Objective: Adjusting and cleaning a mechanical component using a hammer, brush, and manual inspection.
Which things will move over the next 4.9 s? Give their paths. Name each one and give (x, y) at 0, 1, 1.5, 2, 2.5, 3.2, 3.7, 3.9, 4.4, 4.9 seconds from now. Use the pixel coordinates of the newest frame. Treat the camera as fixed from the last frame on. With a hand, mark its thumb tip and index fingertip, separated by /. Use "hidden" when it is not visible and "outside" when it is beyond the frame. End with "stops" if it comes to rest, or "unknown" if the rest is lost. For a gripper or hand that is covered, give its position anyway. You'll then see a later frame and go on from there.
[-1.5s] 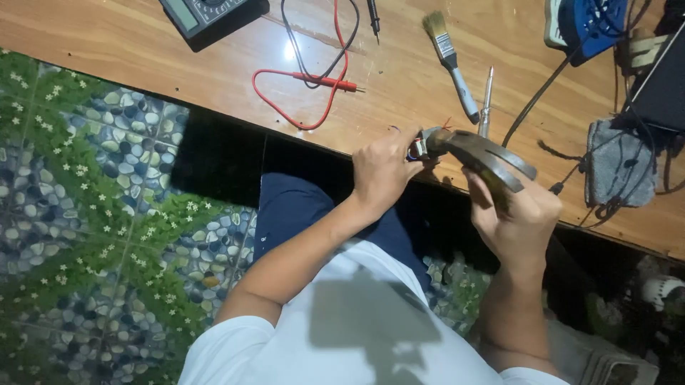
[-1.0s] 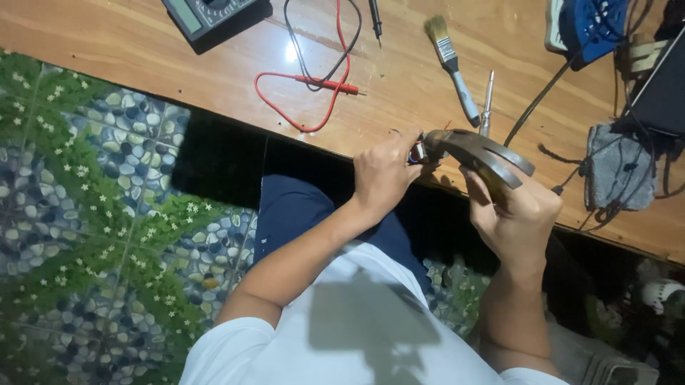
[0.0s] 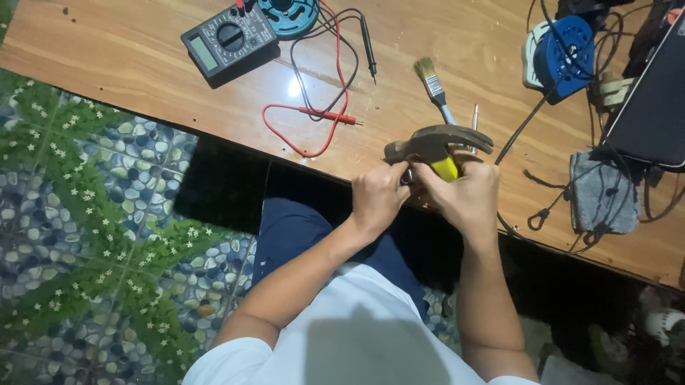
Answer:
claw hammer with yellow and black handle: (440, 150) (444, 178) (470, 202) (469, 206) (470, 200) (471, 200) (472, 195) (467, 194) (463, 193) (462, 191)
left hand: (404, 184)/(405, 168) (417, 200)/(396, 168) (414, 196)/(404, 156) (413, 202)/(382, 148) (429, 202)/(405, 146) (414, 200)/(409, 158) (415, 199)/(410, 158) (416, 199)/(409, 157) (411, 200)/(407, 162) (410, 199)/(405, 163)
right hand: (417, 163)/(433, 173) (425, 181)/(431, 179) (465, 205)/(463, 211) (461, 213)/(465, 220) (463, 209)/(466, 217) (461, 207)/(465, 215) (459, 201)/(464, 215) (456, 199)/(463, 220) (456, 200)/(459, 201) (455, 201)/(457, 204)

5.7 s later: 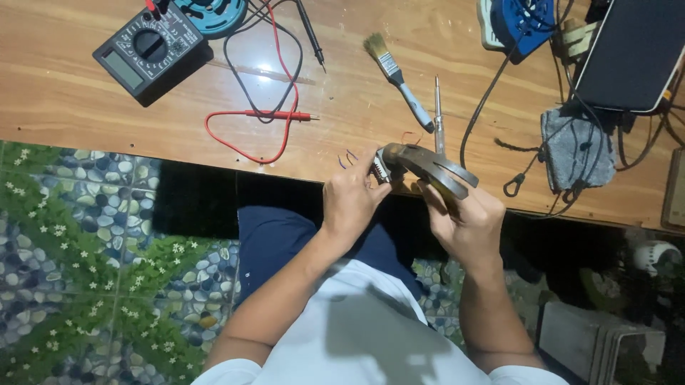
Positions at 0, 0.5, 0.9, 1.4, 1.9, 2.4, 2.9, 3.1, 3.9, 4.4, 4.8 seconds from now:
claw hammer with yellow and black handle: (435, 173) (432, 168) (433, 164) (433, 161) (434, 166) (437, 178) (442, 187) (442, 191) (402, 144) (406, 148) (407, 178)
small transformer with wires: (385, 167) (384, 165) (384, 166) (385, 166) (385, 166) (381, 166) (383, 165) (383, 164) (372, 176) (375, 174) (382, 166)
left hand: (387, 188)/(377, 150) (386, 188)/(375, 152) (387, 188)/(375, 147) (387, 189)/(374, 152) (386, 189)/(374, 149) (387, 189)/(373, 149) (386, 190)/(372, 148) (384, 189)/(370, 148) (383, 184)/(355, 162) (384, 179)/(358, 169) (383, 193)/(356, 140)
right hand: (431, 183)/(431, 184) (427, 181)/(429, 183) (424, 175)/(426, 177) (424, 173)/(425, 178) (424, 176)/(427, 183) (430, 186)/(433, 197) (438, 196)/(438, 199) (438, 196)/(437, 199) (370, 164)/(399, 174) (378, 160)/(399, 172) (388, 184)/(408, 177)

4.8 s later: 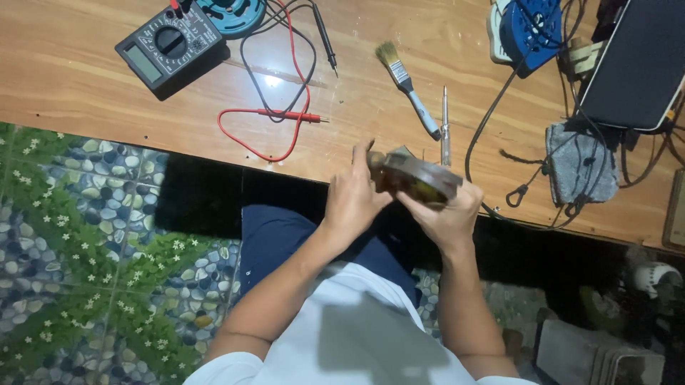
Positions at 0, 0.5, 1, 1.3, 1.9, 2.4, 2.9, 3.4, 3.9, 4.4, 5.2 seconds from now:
claw hammer with yellow and black handle: (418, 179) (441, 185) (460, 191) (458, 189) (458, 187) (461, 184) (459, 179) (457, 174) (449, 164) (447, 156) (452, 157)
small transformer with wires: (394, 167) (401, 172) (401, 171) (402, 170) (402, 170) (402, 171) (403, 171) (403, 172) (403, 173) (408, 165) (409, 167)
left hand: (393, 193)/(369, 140) (404, 192)/(394, 162) (399, 192)/(395, 159) (399, 192)/(397, 157) (400, 192)/(398, 156) (400, 192)/(398, 156) (400, 192)/(398, 156) (401, 191)/(398, 156) (406, 191)/(397, 158) (414, 179)/(385, 143) (412, 183)/(426, 157)
right hand: (399, 184)/(420, 177) (423, 199)/(435, 194) (450, 196)/(452, 211) (448, 194)/(450, 205) (449, 191)/(451, 202) (452, 189)/(454, 194) (450, 184)/(453, 186) (446, 183)/(450, 190) (415, 178)/(435, 177) (420, 153)/(445, 146) (439, 160)/(453, 154)

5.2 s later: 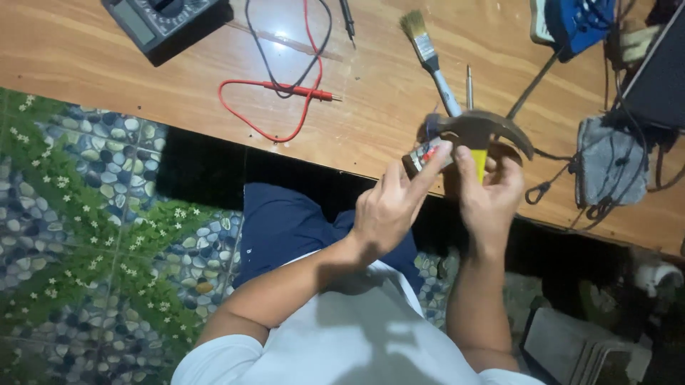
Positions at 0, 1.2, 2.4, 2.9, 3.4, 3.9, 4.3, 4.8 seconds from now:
claw hammer with yellow and black handle: (476, 148) (495, 183) (483, 189) (480, 190) (483, 184) (486, 179) (491, 170) (487, 174)
left hand: (429, 176)/(448, 149) (422, 174)/(415, 104) (417, 177)/(422, 112) (415, 179)/(419, 115) (420, 177)/(421, 116) stops
right hand: (461, 150)/(477, 144) (474, 187)/(495, 179) (469, 192)/(475, 197) (466, 188)/(473, 196) (469, 186)/(478, 190) (470, 181)/(478, 185) (474, 173)/(480, 181) (471, 178)/(479, 180)

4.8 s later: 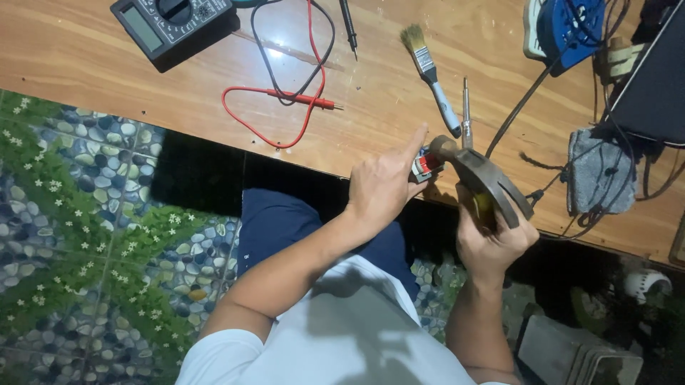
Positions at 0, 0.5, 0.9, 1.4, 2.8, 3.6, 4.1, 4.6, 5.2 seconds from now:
right hand: (468, 187)/(475, 189) (459, 187)/(469, 193) (453, 187)/(461, 191) (454, 189)/(464, 189) (460, 186)/(470, 187) (456, 190)/(466, 189) (453, 190)/(463, 189) (454, 191)/(464, 189) (459, 188)/(472, 186)

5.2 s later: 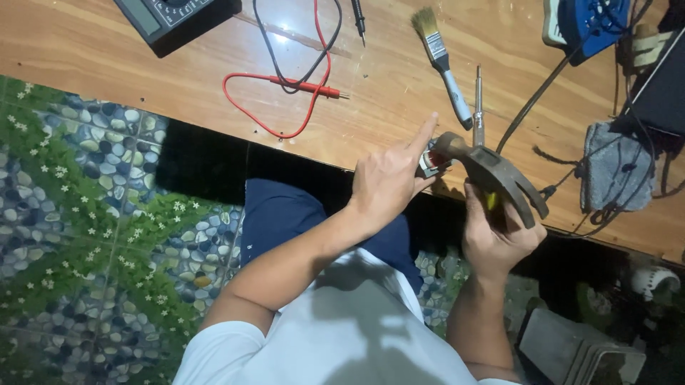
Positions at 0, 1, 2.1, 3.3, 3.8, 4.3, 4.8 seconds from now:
claw hammer with yellow and black handle: (493, 179) (497, 179) (489, 177) (483, 175) (461, 172) (479, 162) (469, 155)
small transformer with wires: (433, 159) (435, 158) (430, 163) (418, 145) (415, 143) (429, 148) (426, 157)
left hand: (429, 177)/(436, 112) (429, 178)/(433, 113) (428, 178)/(434, 112) (448, 169)/(419, 129) (414, 157)/(416, 155) (431, 165)/(408, 138) (432, 182)/(432, 116)
right hand: (471, 183)/(486, 181) (480, 181)/(490, 179) (468, 186)/(481, 185) (468, 162)/(487, 145) (419, 176)/(462, 142) (425, 164)/(472, 147) (450, 169)/(479, 141)

